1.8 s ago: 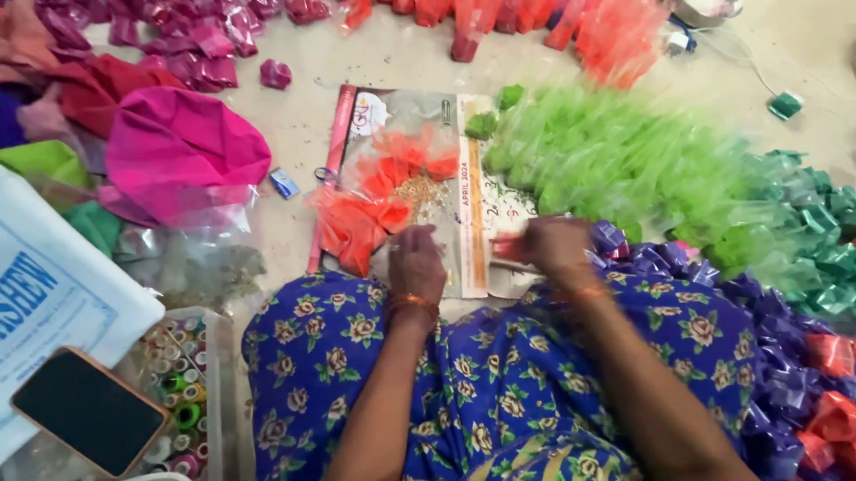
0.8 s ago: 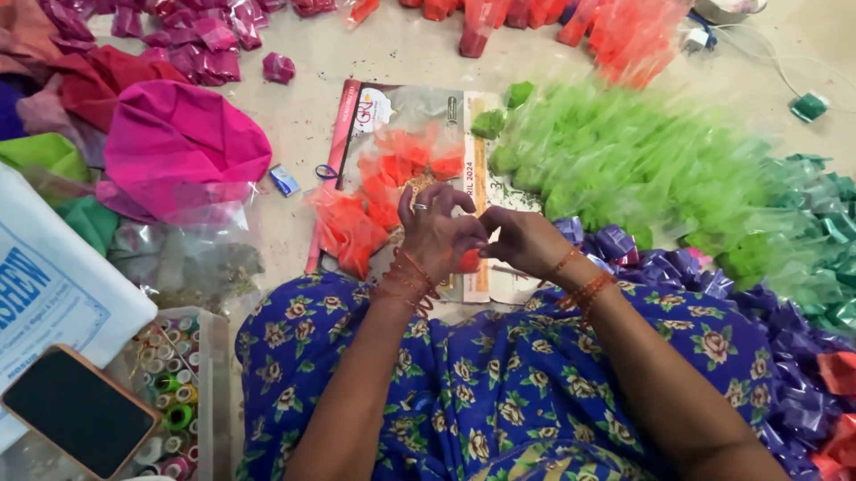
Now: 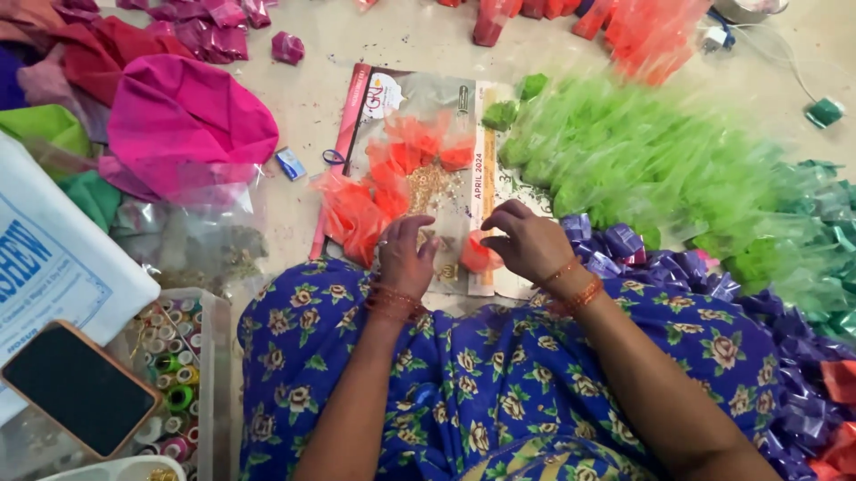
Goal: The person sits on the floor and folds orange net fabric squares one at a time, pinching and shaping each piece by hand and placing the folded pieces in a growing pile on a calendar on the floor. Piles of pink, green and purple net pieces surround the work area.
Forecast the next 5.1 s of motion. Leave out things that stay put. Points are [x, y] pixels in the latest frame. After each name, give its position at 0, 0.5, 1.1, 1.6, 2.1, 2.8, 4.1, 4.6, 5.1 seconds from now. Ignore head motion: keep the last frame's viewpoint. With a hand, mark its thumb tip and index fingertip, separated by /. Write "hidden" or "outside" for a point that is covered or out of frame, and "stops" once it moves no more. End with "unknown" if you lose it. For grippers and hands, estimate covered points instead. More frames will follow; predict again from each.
small clear packet with orange filling: [479, 253] [470, 250] [469, 250] [446, 273] [475, 265] [455, 260] [474, 267] [470, 274] [489, 282]
left hand: [438, 242]/[432, 224] [433, 239]/[429, 233] [431, 236]/[429, 231] [422, 231]/[429, 236] [418, 230]/[427, 239] [446, 239]/[461, 222] [478, 247]/[491, 225] [483, 245]/[495, 239] [500, 259]/[505, 250]
right hand: [484, 245]/[486, 231] [484, 238]/[493, 222] [491, 241]/[476, 231] [468, 271]/[466, 261] [497, 272]/[490, 275] [506, 230]/[504, 233] [514, 217]/[497, 210] [523, 249]/[509, 236] [516, 250]/[520, 242]

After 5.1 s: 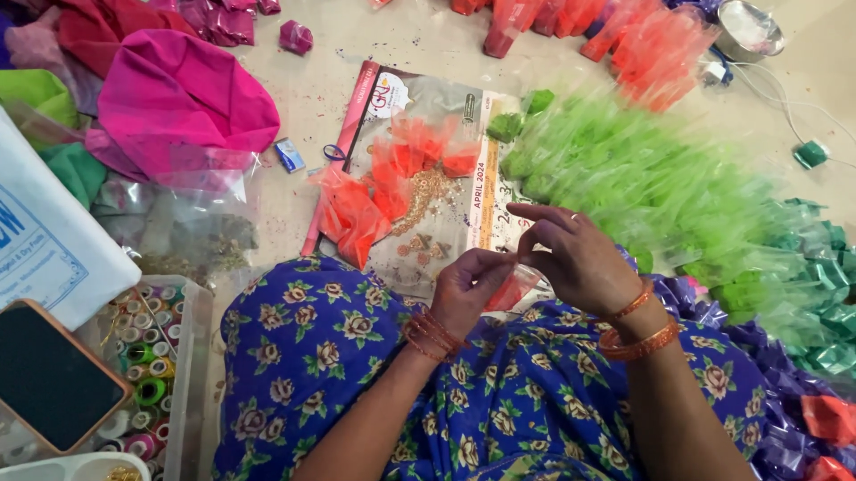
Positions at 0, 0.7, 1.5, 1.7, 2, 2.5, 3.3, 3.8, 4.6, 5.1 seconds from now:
small clear packet with orange filling: [508, 287] [524, 294] [499, 286] [485, 277] [500, 290] [482, 271] [487, 270] [482, 261] [471, 265] [471, 265]
left hand: [504, 268]/[509, 259] [504, 283]/[510, 281] [481, 262]/[493, 260] [452, 247]/[466, 243] [471, 254]/[484, 256] [452, 244]/[462, 237] [473, 250]/[473, 247] [473, 253]/[475, 250] [466, 272]/[459, 259] [462, 275]/[455, 265]
right hand: [524, 259]/[529, 252] [526, 249]/[529, 244] [545, 220]/[553, 212] [521, 251]/[524, 235] [503, 257]/[507, 230] [491, 268]/[501, 238] [502, 254]/[507, 238] [484, 278]/[494, 249] [486, 262]/[484, 253] [481, 268]/[482, 261]

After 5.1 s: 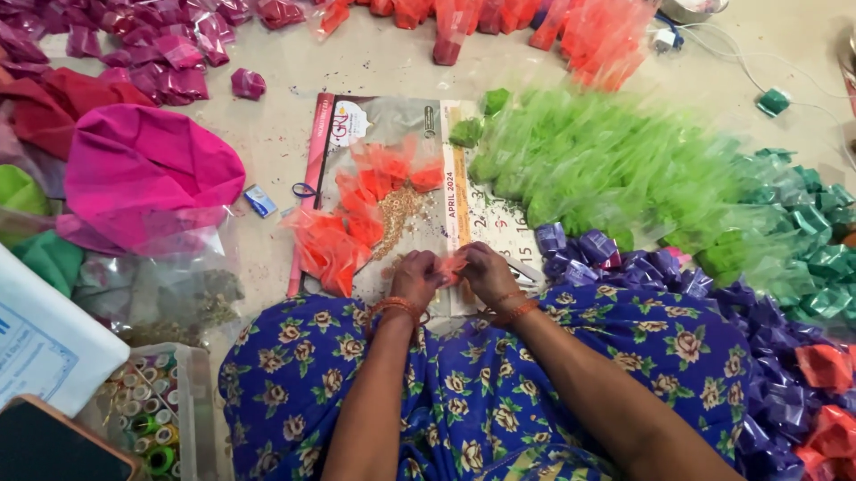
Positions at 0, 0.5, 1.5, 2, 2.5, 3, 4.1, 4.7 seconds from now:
left hand: [443, 278]/[434, 269] [445, 271]/[435, 268] [445, 262]/[443, 257] [445, 260]/[438, 255] [447, 259]/[437, 254] [441, 252]/[436, 253] [434, 244]/[441, 238] [435, 248]/[443, 243]
right hand: [458, 268]/[458, 261] [458, 271]/[455, 263] [458, 266]/[459, 244] [461, 251]/[461, 254] [470, 237]/[468, 242] [464, 238]/[462, 239] [454, 245]/[461, 232] [463, 238]/[459, 240]

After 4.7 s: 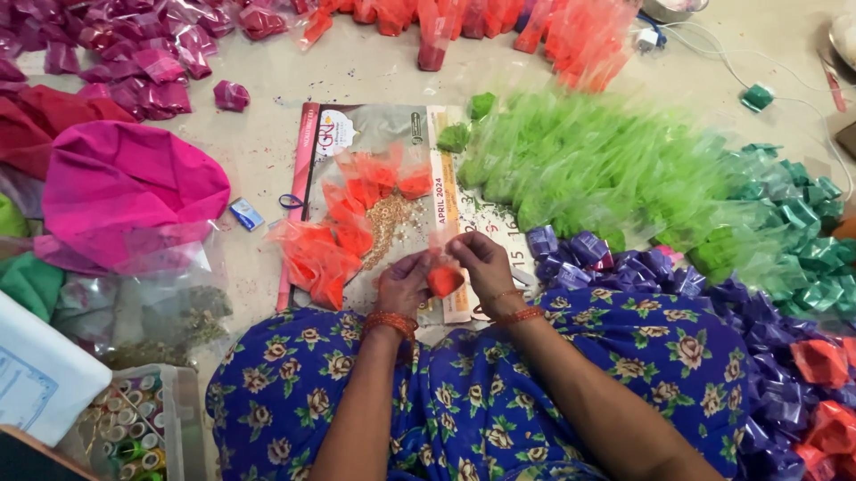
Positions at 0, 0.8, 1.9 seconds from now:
small clear packet with orange filling: [444, 273] [437, 277] [463, 277]
left hand: [425, 257]/[434, 252] [430, 255]/[434, 254] [457, 277]/[452, 269]
right hand: [453, 246]/[449, 248] [443, 252]/[444, 249] [477, 230]/[473, 231]

